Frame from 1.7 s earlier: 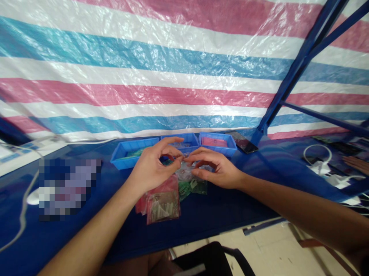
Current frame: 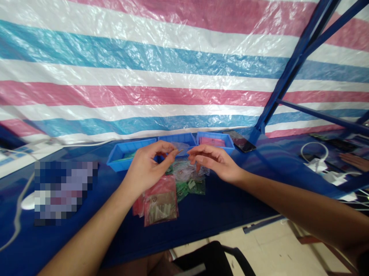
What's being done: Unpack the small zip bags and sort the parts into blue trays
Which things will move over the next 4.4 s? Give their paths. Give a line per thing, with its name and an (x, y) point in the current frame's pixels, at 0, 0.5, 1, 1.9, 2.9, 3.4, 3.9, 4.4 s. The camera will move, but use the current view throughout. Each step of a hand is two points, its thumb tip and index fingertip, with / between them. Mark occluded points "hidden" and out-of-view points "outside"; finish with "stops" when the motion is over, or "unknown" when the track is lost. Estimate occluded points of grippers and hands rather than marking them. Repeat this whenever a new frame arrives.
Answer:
small clear zip bag: (182, 151) (185, 150) (183, 154) (181, 159) (169, 143) (169, 144) (174, 145) (174, 145)
left hand: (178, 153)/(177, 152) (184, 158)/(185, 148) (182, 158)/(182, 158) (180, 160)/(176, 149) (164, 146)/(160, 139) (162, 148)/(164, 138) (161, 148)/(167, 143) (161, 146)/(167, 144)
right hand: (195, 160)/(190, 156) (196, 163)/(186, 155) (195, 158)/(189, 158) (194, 168)/(184, 162) (198, 154)/(188, 157) (197, 156)/(189, 159) (195, 162)/(188, 164) (190, 185)/(179, 179)

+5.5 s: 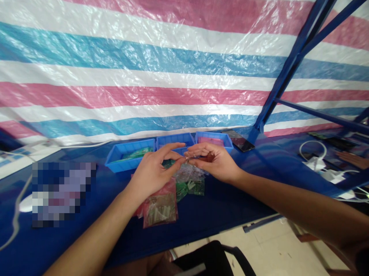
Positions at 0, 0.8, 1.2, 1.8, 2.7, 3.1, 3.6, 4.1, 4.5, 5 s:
small clear zip bag: (189, 156) (187, 160) (187, 160) (191, 162) (190, 157) (190, 156) (188, 154) (185, 153) (188, 153) (170, 145)
left hand: (185, 159)/(185, 146) (186, 164)/(187, 146) (185, 165)/(185, 152) (191, 169)/(188, 156) (187, 169)/(187, 152) (185, 164)/(193, 158) (184, 159)/(186, 158) (186, 162)/(188, 152) (184, 162)/(189, 158) (163, 145)/(165, 143)
right hand: (191, 164)/(190, 152) (191, 165)/(190, 152) (189, 168)/(187, 154) (191, 172)/(189, 158) (192, 163)/(192, 151) (193, 158)/(191, 148) (193, 154)/(189, 156) (192, 156)/(194, 160) (193, 155)/(197, 162) (193, 153)/(193, 160)

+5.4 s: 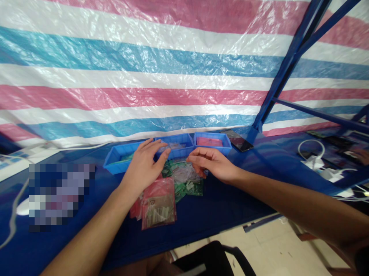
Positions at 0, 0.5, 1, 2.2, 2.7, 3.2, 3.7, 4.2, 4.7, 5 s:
small green zip bag: hidden hidden hidden (186, 166) (183, 162) (188, 156) (183, 160) (186, 156) stops
pile of green zip bags: (187, 184) (187, 184) (180, 180) (181, 170) (192, 172) stops
left hand: (171, 150)/(170, 146) (170, 152)/(169, 149) (170, 150)/(171, 150) (175, 153)/(176, 153) (174, 152)/(175, 150) (186, 163)/(186, 149) (189, 172)/(189, 155) (180, 159)/(182, 156) (186, 164)/(186, 150) (185, 163)/(185, 146)
right hand: (189, 158)/(189, 163) (187, 201)/(175, 182) (189, 176)/(184, 178) (187, 174)/(184, 168) (191, 162)/(189, 160) (193, 153)/(194, 150) (191, 160)/(191, 145) (191, 155)/(188, 159) (188, 162)/(191, 157) (189, 162)/(191, 157)

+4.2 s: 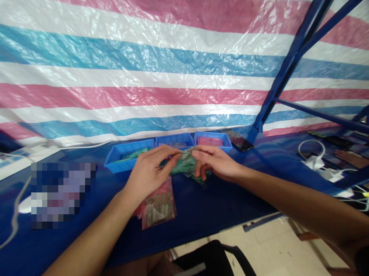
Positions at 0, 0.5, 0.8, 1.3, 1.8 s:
left hand: (180, 158)/(183, 155) (186, 163)/(187, 150) (185, 162)/(185, 145) (182, 157)/(178, 141) (186, 162)/(183, 144)
right hand: (192, 155)/(188, 158) (189, 161)/(191, 157) (189, 161)/(192, 156) (190, 171)/(184, 145) (191, 155)/(191, 151)

